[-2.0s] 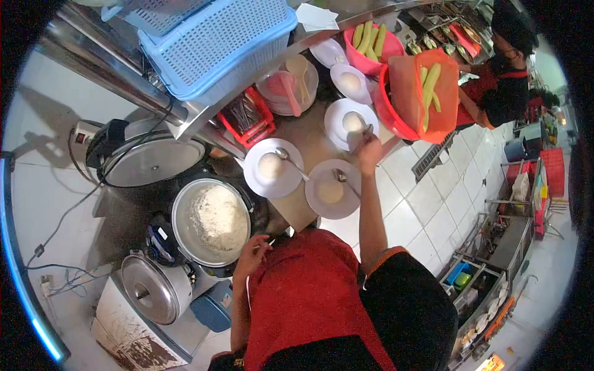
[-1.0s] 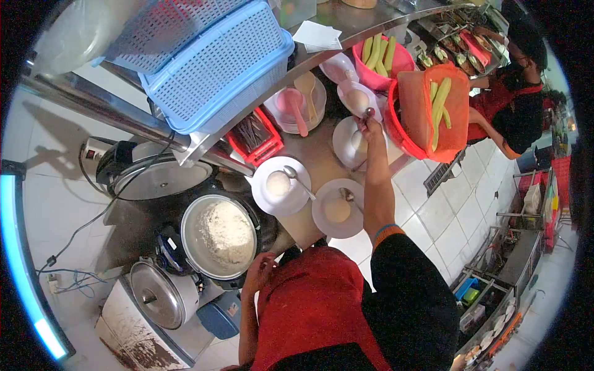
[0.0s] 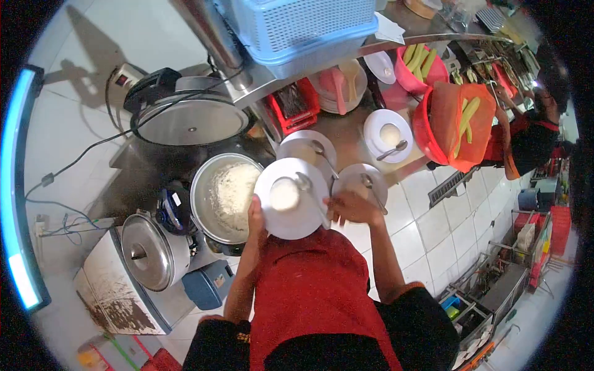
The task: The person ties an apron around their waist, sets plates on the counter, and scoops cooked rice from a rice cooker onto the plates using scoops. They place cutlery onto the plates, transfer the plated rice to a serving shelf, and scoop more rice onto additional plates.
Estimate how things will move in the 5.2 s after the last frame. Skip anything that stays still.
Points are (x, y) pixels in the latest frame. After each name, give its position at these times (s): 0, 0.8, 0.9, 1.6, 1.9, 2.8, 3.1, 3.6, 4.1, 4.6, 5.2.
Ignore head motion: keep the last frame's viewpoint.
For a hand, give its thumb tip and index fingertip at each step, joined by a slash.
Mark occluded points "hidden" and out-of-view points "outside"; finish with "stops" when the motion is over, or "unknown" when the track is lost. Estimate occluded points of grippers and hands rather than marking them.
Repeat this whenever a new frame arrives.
white plate of rice: (291, 198) (248, 241) (249, 239) (253, 227) (262, 221) (272, 220) (267, 217) (262, 220) (263, 223) (264, 204) (274, 199)
metal spoon: (313, 198) (262, 239) (263, 237) (266, 227) (273, 223) (283, 223) (280, 217) (275, 220) (276, 224) (280, 204) (282, 201)
metal fork: hidden hidden hidden hidden (345, 154) (373, 192) (373, 192) (373, 192) (373, 192) (373, 192) (375, 185)
metal fork: hidden hidden hidden hidden hidden hidden hidden hidden hidden (284, 193) (283, 206)
left hand: (254, 197)/(265, 191) (217, 253)/(226, 241) (218, 251)/(226, 240) (220, 236)/(228, 226) (226, 226)/(236, 217) (235, 220)/(244, 213) (230, 226)/(236, 218) (227, 227)/(235, 216) (228, 227)/(237, 218) (234, 212)/(243, 204) (241, 205)/(252, 196)
right hand: (327, 197)/(333, 201) (284, 84)/(287, 78) (285, 84)/(288, 77) (333, 156)/(333, 155) (352, 169)/(352, 168) (391, 156)/(392, 157) (343, 162)/(342, 162) (285, 100)/(289, 98) (288, 97)/(293, 95) (286, 192)/(288, 192) (379, 191)/(382, 191)

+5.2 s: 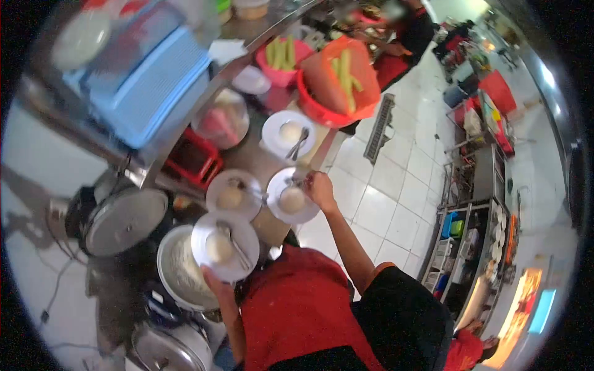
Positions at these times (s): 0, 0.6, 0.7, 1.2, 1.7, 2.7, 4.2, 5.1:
white plate of rice: (225, 246) (232, 235) (235, 233) (248, 226) (247, 227) (287, 210) (462, 252) (513, 275)
white plate of rice: (293, 196) (293, 196) (293, 196) (293, 196) (293, 196) (332, 229) (459, 292) (511, 306)
metal spoon: (234, 244) (241, 235) (243, 233) (257, 227) (257, 227) hidden (461, 256) (512, 279)
metal fork: (302, 181) (305, 188) (304, 187) (303, 188) (307, 186) (339, 221) (451, 297) (503, 313)
metal fork: (237, 248) (244, 239) (246, 237) (259, 231) (256, 230) (296, 216) (460, 257) (511, 280)
left hand: (203, 267)/(208, 255) (208, 256)/(213, 244) (210, 253)/(215, 241) (222, 241)/(226, 232) (221, 243)/(223, 237) (268, 222)/(266, 212) (462, 244)/(458, 244) (514, 267)/(512, 267)
right hand: (304, 183)/(308, 181) (323, 197)/(332, 197) (323, 198)/(330, 199) (321, 198)/(326, 199) (333, 188)/(331, 189) (347, 244)/(345, 245) (453, 305)/(450, 304) (504, 312)/(503, 310)

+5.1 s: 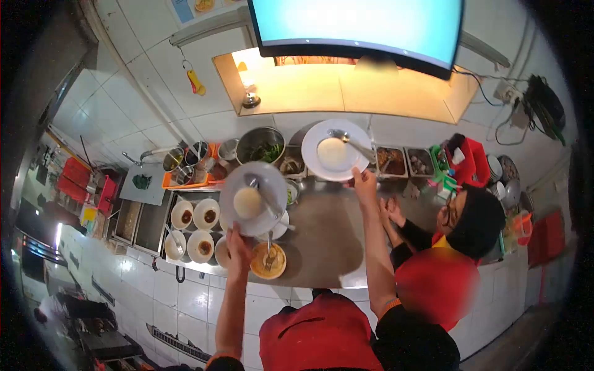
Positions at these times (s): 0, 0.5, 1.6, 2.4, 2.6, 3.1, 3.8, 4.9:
white plate of rice: (253, 198) (279, 112) hidden hidden hidden hidden hidden hidden
white plate of rice: (336, 149) (343, 99) hidden hidden hidden hidden hidden hidden
metal spoon: (265, 196) (288, 106) hidden hidden hidden hidden hidden hidden
metal fork: (354, 143) (359, 100) hidden hidden hidden hidden hidden hidden
metal fork: (267, 198) (291, 112) hidden hidden hidden hidden hidden hidden
left hand: (234, 223)/(237, 216) (261, 123)/(263, 121) (269, 360)/(263, 362) outside outside unknown
right hand: (355, 168)/(350, 171) (357, 111)/(353, 115) (300, 307)/(299, 304) outside outside outside outside outside

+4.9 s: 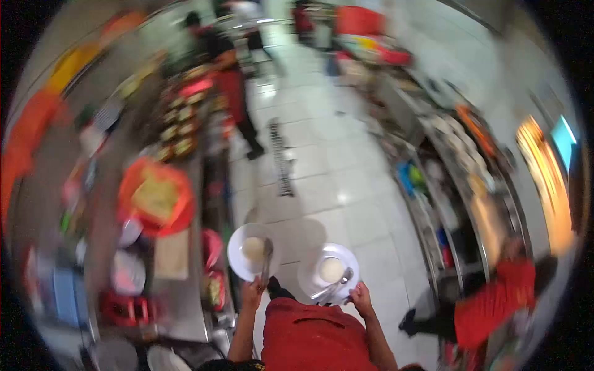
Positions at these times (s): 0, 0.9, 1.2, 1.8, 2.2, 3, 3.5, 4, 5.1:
white plate of rice: (253, 251) (429, 175) (464, 169) (495, 184) (503, 185) (498, 188) (500, 180) (505, 173) (544, 171)
white plate of rice: (329, 273) (470, 215) (508, 209) (547, 220) (549, 219) (533, 158) (529, 152) stops
metal fork: (266, 260) (423, 189) (456, 181) (486, 195) (495, 195) (493, 202) (496, 194) (501, 185) (543, 172)
metal fork: (332, 288) (466, 223) (504, 213) (545, 222) (542, 198) (533, 158) hidden hidden (530, 153)
left hand: (257, 279)/(257, 275) (416, 187)/(415, 185) (451, 174)/(450, 173) (487, 183)/(485, 183) (496, 182)/(494, 184) (491, 189)/(488, 191) (492, 183)/(489, 185) (497, 175)/(495, 178) (493, 179)/(490, 183)
right hand: (349, 290)/(351, 288) (466, 238)/(466, 240) (502, 227)/(502, 228) (543, 233)/(542, 233) (551, 222)/(551, 223) (537, 166)/(536, 164) (538, 159)/(538, 159) (512, 194)/(508, 196) (549, 182)/(547, 181)

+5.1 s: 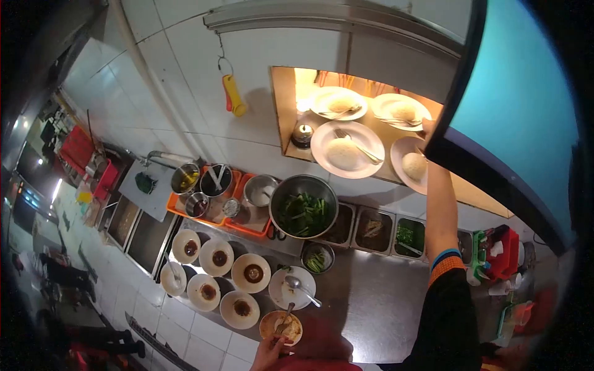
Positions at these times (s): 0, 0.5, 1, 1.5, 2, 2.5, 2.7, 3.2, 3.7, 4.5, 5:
white plate of rice: (401, 111) (395, 117) (406, 135) hidden hidden hidden hidden hidden hidden hidden hidden
left hand: (282, 338)/(285, 339) (286, 340)/(288, 342) outside unknown
right hand: (427, 119)/(422, 120) (422, 122)/(423, 126) (303, 341)/(301, 338) outside outside outside outside unknown

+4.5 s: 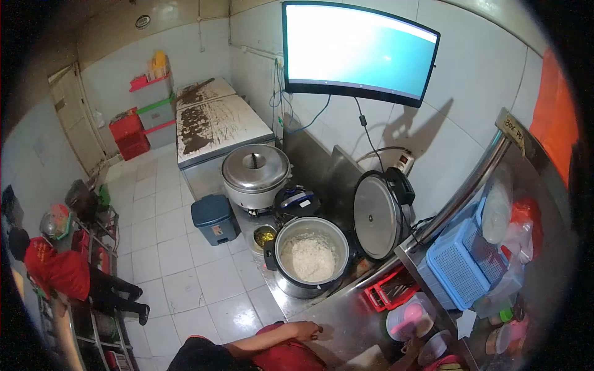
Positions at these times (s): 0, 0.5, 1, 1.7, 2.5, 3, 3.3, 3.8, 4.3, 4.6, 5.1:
pink rice mold scoop: (408, 317) (408, 317) (408, 317) (398, 332) (341, 336) (358, 337) (358, 342) (368, 359) (385, 360) stops
beige rice paddle: hidden hidden (434, 335) (418, 355) (374, 343) (389, 348) (388, 359) outside outside outside (384, 369)
empty white plate: (410, 318) (410, 318) (410, 321) (395, 341) (337, 341) (360, 344) (359, 352) (362, 368) (382, 363) stops
empty white plate: hidden hidden hidden hidden (340, 327) (331, 306) (344, 301) stops
empty white plate: hidden hidden hidden hidden (337, 333) (353, 336) (355, 336) (356, 338) (355, 338) (341, 333) (305, 331)
left hand: (317, 338)/(323, 331) (306, 338)/(314, 335) (313, 342)/(316, 337) (389, 315)/(389, 325) (330, 315)/(329, 323) (323, 296)/(321, 292) (324, 305)/(322, 299) (345, 333)/(345, 319) (348, 330)/(348, 320) (335, 328)/(335, 325) (292, 328)/(295, 320)
right hand: (386, 321)/(384, 324) (408, 323)/(406, 326) (414, 340)/(410, 346) (389, 359)/(388, 360) (345, 355)/(356, 354) (369, 356)/(376, 357) (365, 364)/(370, 366) outside outside outside outside

